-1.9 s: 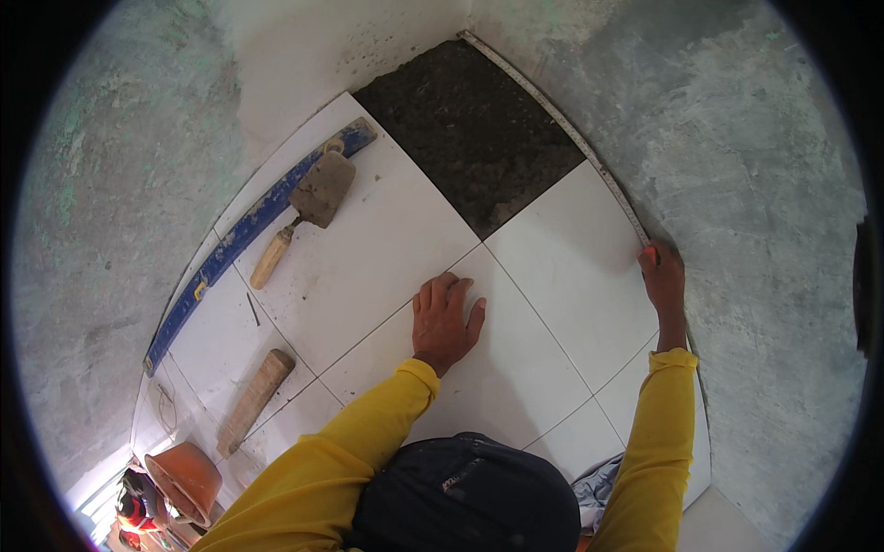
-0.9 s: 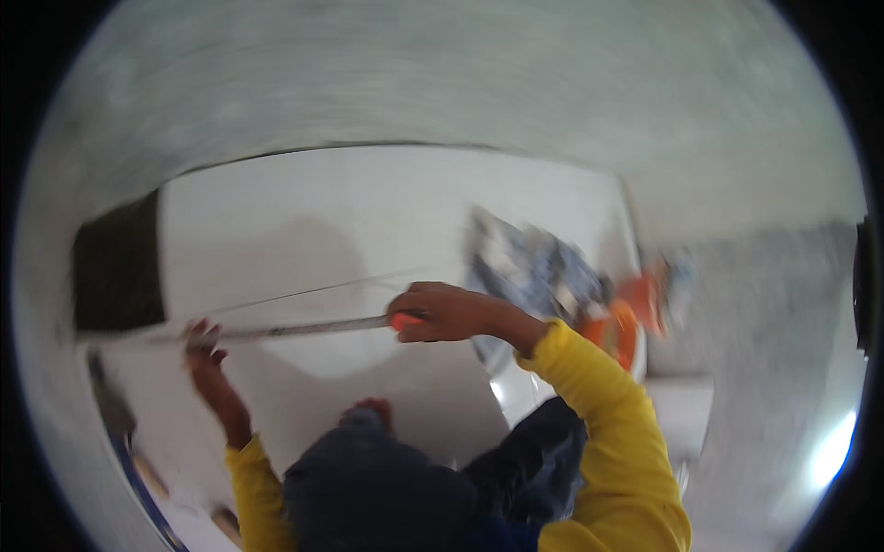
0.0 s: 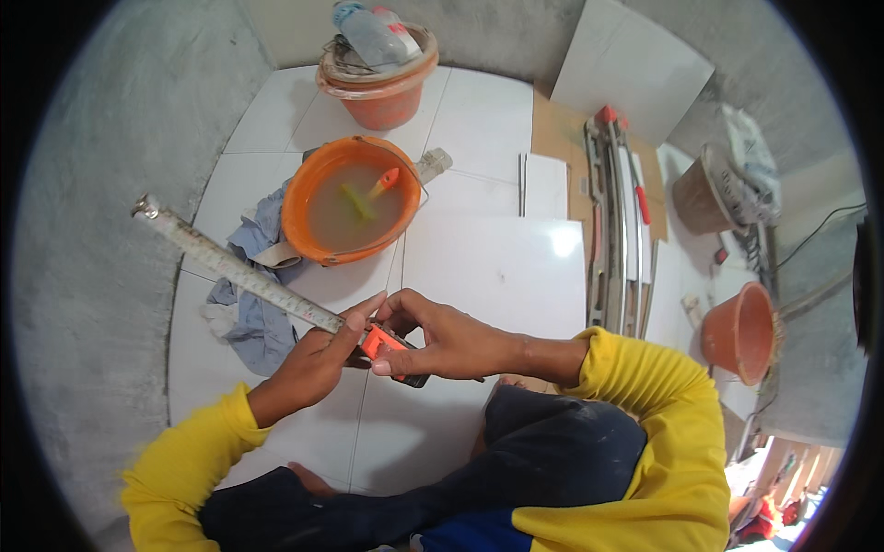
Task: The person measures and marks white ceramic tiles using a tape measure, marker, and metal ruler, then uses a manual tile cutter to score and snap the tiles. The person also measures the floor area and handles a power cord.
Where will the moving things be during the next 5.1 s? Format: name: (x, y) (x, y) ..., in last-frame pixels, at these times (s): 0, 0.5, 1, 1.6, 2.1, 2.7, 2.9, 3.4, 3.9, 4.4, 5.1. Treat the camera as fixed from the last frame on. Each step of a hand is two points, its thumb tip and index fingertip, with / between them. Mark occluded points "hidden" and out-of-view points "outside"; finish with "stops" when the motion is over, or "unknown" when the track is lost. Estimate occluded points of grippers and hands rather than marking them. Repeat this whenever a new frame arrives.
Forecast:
orange and black tape measure: (389, 351) (385, 333) (384, 354) (345, 350) (379, 330) (383, 379) (382, 392) (372, 373) (315, 356) (314, 412) (290, 411)
left hand: (356, 312)/(383, 302) (359, 270)/(384, 292) (421, 307)/(412, 343) (372, 316)/(357, 339) (396, 289)/(391, 316) (410, 349)/(394, 373) (410, 371)/(395, 390) (387, 353)/(378, 364) (338, 332)/(336, 349) (339, 405)/(337, 422) (303, 386)/(307, 407)
right hand: (381, 372)/(386, 318) (458, 355)/(441, 318) (501, 337)/(497, 334) (498, 361)/(499, 359) (567, 296)/(585, 276) (491, 331)/(489, 320) (465, 340)/(458, 356) (528, 300)/(520, 317) (665, 402)/(661, 417) (604, 334)/(604, 330) (546, 409)/(548, 411)

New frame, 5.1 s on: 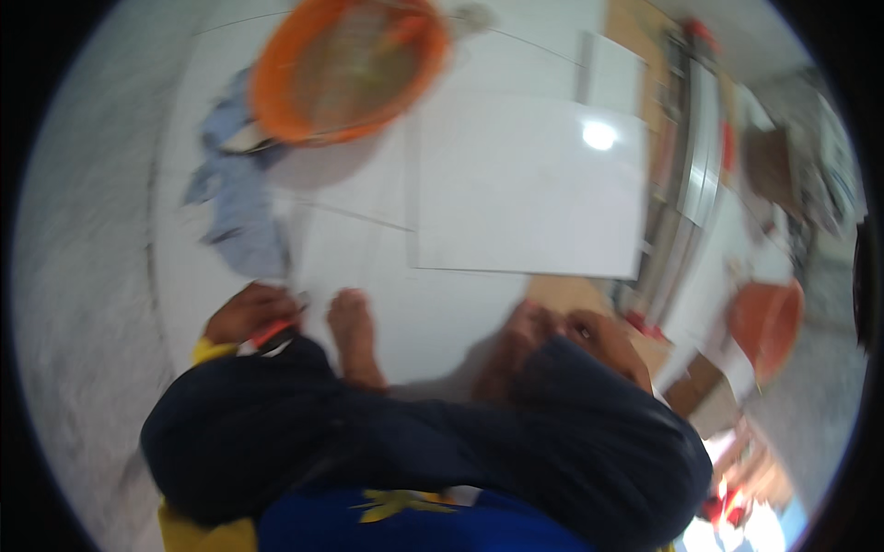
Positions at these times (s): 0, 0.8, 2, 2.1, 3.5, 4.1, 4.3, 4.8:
orange and black tape measure: (274, 335) (219, 351) (323, 309) (352, 309) (394, 303) (356, 297) (366, 298) (371, 301)
black marker with white cap: (286, 257) (286, 257) (569, 323) (654, 266) (670, 286) (558, 268) (537, 261) (486, 261)
left hand: (287, 303)/(293, 326) (207, 320)/(227, 329) (364, 288)/(355, 301) (394, 292)/(381, 302) (442, 284)/(418, 294) (409, 275)/(383, 289) stops
right hand: (566, 336)/(567, 337) (355, 246)/(355, 239) (586, 332)/(575, 314) (661, 278)/(661, 265) (708, 282)/(695, 277) (548, 265)/(542, 257) (516, 265)/(514, 258) (465, 266)/(464, 257)

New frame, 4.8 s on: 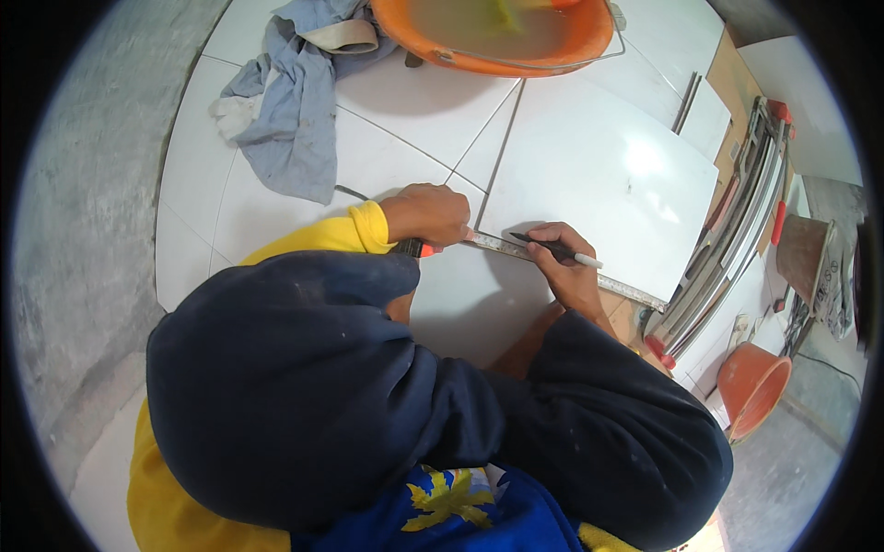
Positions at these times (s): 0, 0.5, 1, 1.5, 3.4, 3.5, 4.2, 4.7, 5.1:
orange and black tape measure: (418, 248) (425, 254) (427, 256) (428, 256) (425, 261) (426, 261) (441, 247) (305, 228) (222, 248)
black marker with white cap: (557, 250) (529, 239) (527, 239) (523, 240) (518, 243) (519, 243) (563, 343) (357, 240) (197, 273)
left hand: (470, 235)/(440, 239) (473, 238)/(442, 240) (473, 238)/(448, 230) (473, 239)/(449, 228) (470, 243)/(445, 233) (470, 243)/(446, 233) (472, 249)/(447, 251) (277, 179)/(297, 187) (192, 249)/(205, 237)
right hand: (532, 247)/(533, 238) (509, 241)/(511, 236) (508, 241)/(509, 236) (506, 242)/(507, 236) (503, 244)/(505, 238) (503, 243)/(506, 237) (565, 334)/(567, 338) (415, 223)/(387, 176) (230, 283)/(215, 232)

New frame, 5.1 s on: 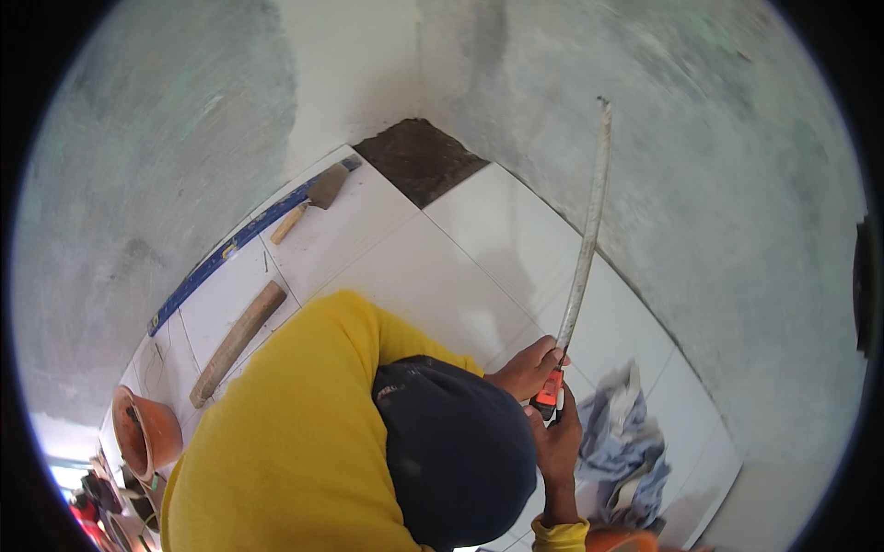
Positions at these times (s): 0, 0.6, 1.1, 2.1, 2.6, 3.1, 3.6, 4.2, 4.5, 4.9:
orange and black tape measure: (548, 395) (577, 320) (600, 285) (601, 276) (605, 269) (604, 268) (601, 274) (574, 451) outside outside
black marker with white cap: (558, 404) (584, 322) (607, 294) (608, 284) (613, 279) (613, 277) (609, 282) (579, 439) outside outside
left hand: (561, 351)/(560, 360) (484, 199)/(486, 204) (475, 159)/(473, 161) (469, 158)/(469, 163) (472, 158)/(473, 161) (475, 158)/(475, 160) (462, 163)/(464, 159) (575, 369)/(573, 374) (617, 541)/(610, 545) outside
right hand: (524, 408)/(561, 383) (566, 337)/(582, 309) (596, 307)/(605, 286) (598, 295)/(605, 274) (604, 289)/(611, 270) (603, 285)/(612, 268) (599, 294)/(608, 272) (553, 462)/(586, 428) outside outside

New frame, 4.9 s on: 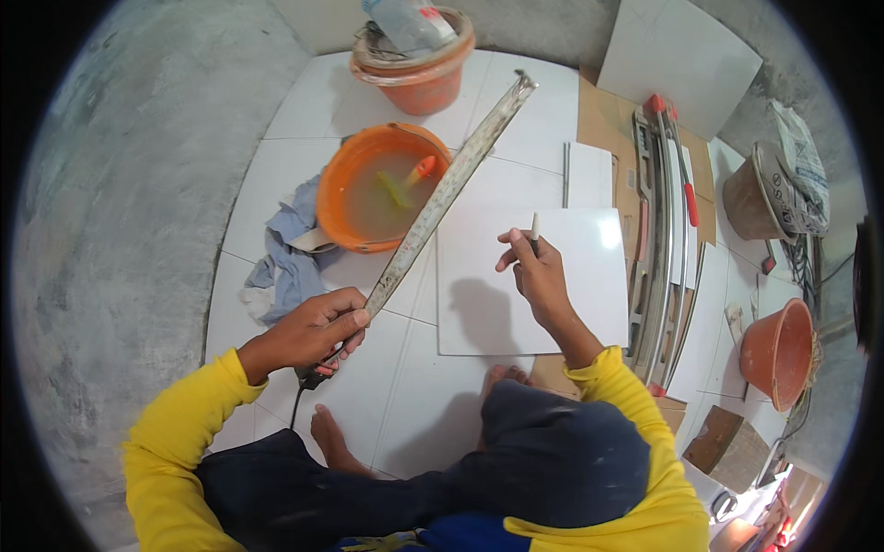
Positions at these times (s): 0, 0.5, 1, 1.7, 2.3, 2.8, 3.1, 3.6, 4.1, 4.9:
orange and black tape measure: (318, 370) (384, 352) (406, 355) (418, 316) (416, 305) (406, 271) (428, 259) stops
black marker with white cap: (535, 237) (616, 254) (628, 264) (599, 241) (588, 252) (627, 242) (636, 221) (637, 220) (572, 226) (502, 192)
left hand: (366, 315)/(363, 329) (431, 298)/(420, 311) (453, 301)/(446, 306) (480, 318)/(474, 307) (434, 306)/(398, 314) (428, 269)/(388, 266) (455, 251)/(408, 247) (442, 251)/(401, 248) (438, 248)/(391, 248) (438, 241)/(391, 246)
right hand: (515, 230)/(504, 240) (602, 263)/(621, 251) (621, 268)/(627, 255) (584, 233)/(576, 236) (566, 243)/(556, 246) (595, 229)/(622, 218) (609, 222)/(622, 213) (615, 221)/(629, 225) (559, 226)/(575, 225) (479, 174)/(467, 194)

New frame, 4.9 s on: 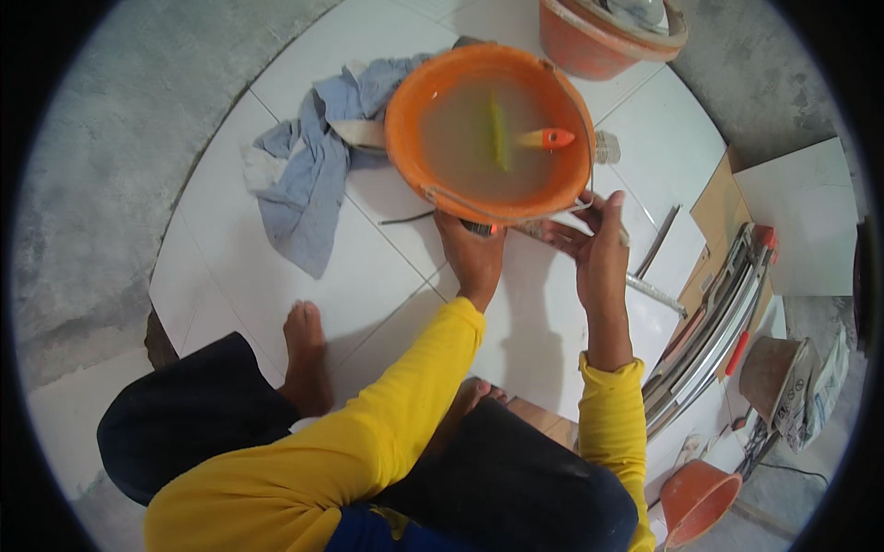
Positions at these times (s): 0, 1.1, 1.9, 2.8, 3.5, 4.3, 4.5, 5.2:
orange and black tape measure: (481, 226) (480, 188) (470, 188) (484, 194) (492, 189) stops
black marker with white cap: (615, 225) (597, 211) (669, 337) (682, 336) (623, 252) (570, 223) stops
orange bucket of water with a brush: (489, 134) (492, 95) stops
left hand: (506, 215)/(453, 190) (500, 198)/(460, 161) (493, 202)/(454, 167) (505, 204)/(464, 165) (508, 200)/(466, 162) (508, 205)/(470, 156) unknown
right hand: (609, 193)/(573, 195) (585, 175)/(570, 170) (678, 316)/(681, 315) (683, 318)/(683, 321) (628, 239)/(615, 228) (549, 213)/(550, 220) stops

